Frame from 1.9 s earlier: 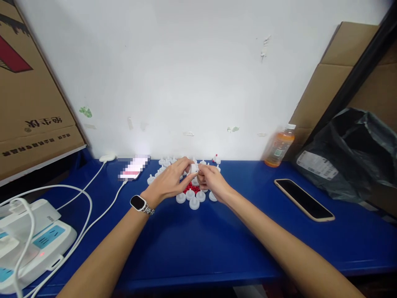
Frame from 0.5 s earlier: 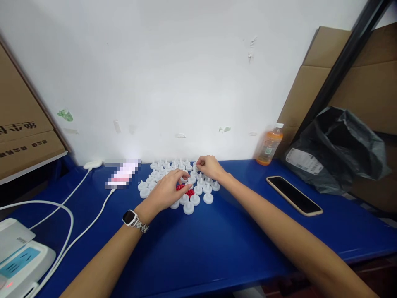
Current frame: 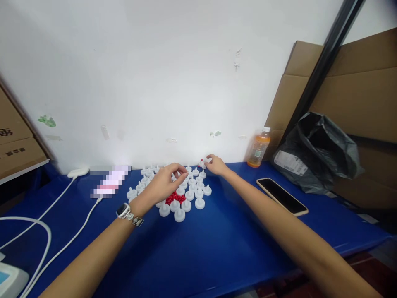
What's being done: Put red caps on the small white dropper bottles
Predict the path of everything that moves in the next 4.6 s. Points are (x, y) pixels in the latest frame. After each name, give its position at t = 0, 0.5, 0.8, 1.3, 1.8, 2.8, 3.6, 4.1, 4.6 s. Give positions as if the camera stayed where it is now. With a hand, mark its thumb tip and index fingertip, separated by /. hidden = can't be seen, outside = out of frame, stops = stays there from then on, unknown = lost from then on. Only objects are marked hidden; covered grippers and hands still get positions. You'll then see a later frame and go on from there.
white plastic dropper top: (207, 161) (204, 163) (175, 172) (172, 181) (174, 181) (178, 185) (196, 173) hidden hidden
white plastic dropper top: (202, 165) (202, 165) (202, 165) (202, 165) (202, 165) (202, 165) (198, 163) (196, 162) (178, 179)
small red cap: hidden (202, 162) (175, 163) hidden hidden hidden hidden hidden hidden
left hand: (187, 173)/(187, 175) (189, 173)/(188, 172) (179, 175)/(182, 168) (176, 187)/(181, 176) (176, 187)/(180, 173) (183, 188)/(185, 175) (186, 180)/(187, 183) (190, 185)/(191, 187) (184, 181)/(185, 176)
right hand: (205, 163)/(205, 158) (199, 165)/(201, 163) (178, 169)/(177, 169) (174, 171)/(179, 183) (177, 173)/(181, 185) (183, 178)/(183, 179) (195, 166)/(194, 168) (196, 163)/(196, 162) (183, 175)/(186, 175)

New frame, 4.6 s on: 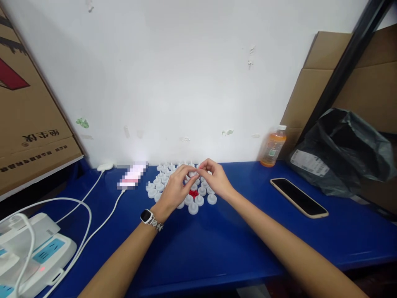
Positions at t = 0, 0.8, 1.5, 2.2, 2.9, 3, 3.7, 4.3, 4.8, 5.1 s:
white plastic dropper top: (193, 174) (193, 177) (185, 178) (182, 175) (175, 182) (175, 182) hidden hidden hidden hidden
left hand: (198, 176)/(199, 172) (194, 181)/(198, 173) (188, 184)/(187, 173) (178, 178)/(177, 176) (172, 174)/(173, 174) (171, 174)/(173, 175) (181, 180)/(182, 180) (186, 186)/(187, 179) (190, 193)/(190, 191) (189, 194)/(188, 196)
right hand: (198, 170)/(200, 171) (193, 167)/(202, 180) (192, 177)/(190, 175) (185, 173)/(185, 174) (179, 179)/(175, 182) (179, 179)/(175, 182) (189, 178)/(188, 175) (189, 176)/(187, 177) (189, 175)/(187, 175) (190, 186)/(192, 187)

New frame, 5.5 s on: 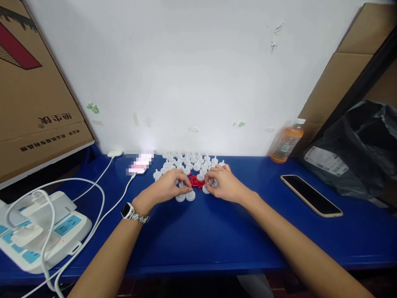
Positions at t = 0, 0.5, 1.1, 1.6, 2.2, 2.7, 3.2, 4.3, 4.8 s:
white plastic dropper top: (190, 195) (194, 198) (196, 194) (197, 177) (197, 178) (192, 162) (195, 169) hidden hidden
white plastic dropper top: hidden hidden hidden hidden hidden (179, 196) (179, 195) (181, 183) (183, 177)
left hand: (194, 189)/(192, 191) (198, 197)/(194, 195) (199, 198)/(197, 190) (200, 181)/(197, 183) (201, 183)/(198, 184) (184, 175)/(180, 164) (185, 190)/(183, 190) (184, 172)/(185, 178) (191, 181)/(193, 173)
right hand: (206, 185)/(208, 186) (199, 188)/(202, 189) (201, 175)/(200, 176) (202, 167)/(205, 171) (199, 170)/(205, 176) (196, 159)/(196, 159) (195, 167)/(193, 168) (187, 190)/(189, 188) (193, 170)/(193, 170)

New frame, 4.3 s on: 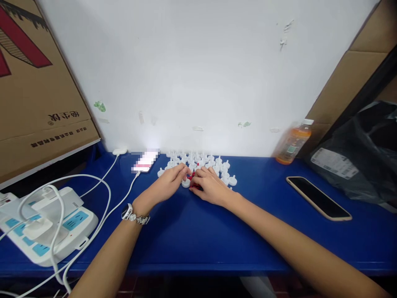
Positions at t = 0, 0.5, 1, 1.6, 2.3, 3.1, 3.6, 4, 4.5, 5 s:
white plastic dropper top: (186, 182) (188, 177) (193, 179) (187, 188) (183, 195) stops
white plastic dropper top: hidden hidden hidden hidden (186, 173) (188, 173) (195, 171) (196, 171) (183, 185) (184, 187)
small red cap: hidden (196, 168) (193, 175) (188, 183) (182, 191) stops
left hand: (189, 171)/(190, 177) (196, 180)/(198, 173) (197, 187)/(201, 168) (177, 172)/(185, 165) (190, 177)/(190, 171) (192, 178)/(195, 171) (198, 176)/(201, 163) (198, 174)/(199, 162) (179, 177)/(179, 175) (184, 167)/(187, 169)
right hand: (192, 189)/(193, 188) (198, 169)/(198, 170) (195, 175)/(201, 177) (189, 186)/(192, 188) (190, 169)/(190, 171) (199, 176)/(199, 178) (202, 164)/(203, 169) (202, 167)/(205, 171) (184, 181)/(183, 183) (197, 181)/(198, 181)

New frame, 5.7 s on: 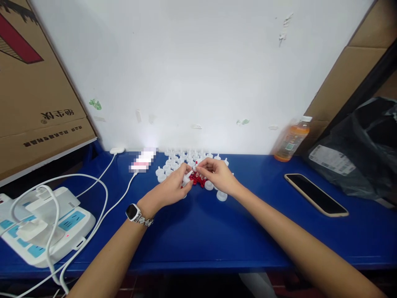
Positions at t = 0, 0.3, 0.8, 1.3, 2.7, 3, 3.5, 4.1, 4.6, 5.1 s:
white plastic dropper top: (187, 177) (189, 177) (186, 175) (180, 171) hidden hidden hidden hidden hidden hidden
white plastic dropper top: hidden hidden hidden hidden (183, 165) (186, 170) (187, 171) (191, 169) (193, 167) (186, 168)
left hand: (193, 182)/(192, 175) (194, 182)/(195, 174) (194, 178)/(194, 167) (173, 168)/(174, 168) (183, 170)/(183, 163) (190, 174)/(191, 169) (191, 175)/(193, 169) (194, 175)/(198, 165) (196, 171)/(199, 159) (171, 161)/(174, 162)
right hand: (196, 169)/(197, 172) (195, 167)/(195, 171) (187, 165)/(191, 170) (186, 170)/(185, 172) (187, 161)/(187, 162) (197, 178)/(198, 177) (199, 177)/(199, 179) (200, 162)/(198, 166) (196, 159)/(197, 164) (188, 166)/(188, 167)

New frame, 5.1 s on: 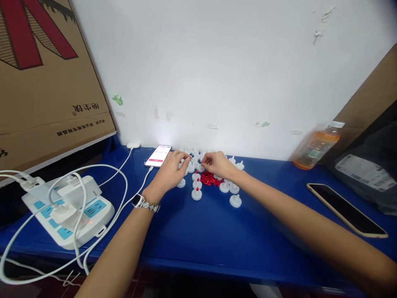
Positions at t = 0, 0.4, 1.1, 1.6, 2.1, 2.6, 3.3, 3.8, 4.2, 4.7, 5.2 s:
white plastic dropper top: hidden (198, 161) (201, 168) (200, 169) (199, 168) (199, 169) (213, 170) (215, 170) (221, 184) (233, 194) hidden
white plastic dropper top: (236, 200) (236, 200) (236, 200) (236, 200) (236, 200) (236, 200) (236, 200) (236, 200) (236, 200) (244, 198) (212, 170)
small red cap: hidden hidden hidden hidden hidden hidden (215, 162) (217, 170) (220, 177) (234, 188) hidden
left hand: (188, 158)/(190, 160) (189, 161)/(193, 163) (206, 172)/(207, 167) (207, 172)/(207, 168) (204, 170)/(204, 166) (206, 172)/(205, 168) (217, 175)/(218, 165) (218, 175)/(217, 155) (219, 173)/(220, 161) (226, 180)/(225, 179) (215, 175)/(214, 171)
right hand: (204, 165)/(203, 166) (202, 163)/(201, 165) (210, 164)/(207, 166) (210, 185)/(211, 186) (212, 184)/(213, 184) (212, 189)/(214, 191) (219, 159)/(217, 160) (218, 162)/(223, 169) (222, 177)/(227, 180) (244, 195)/(243, 196) (220, 174)/(220, 173)

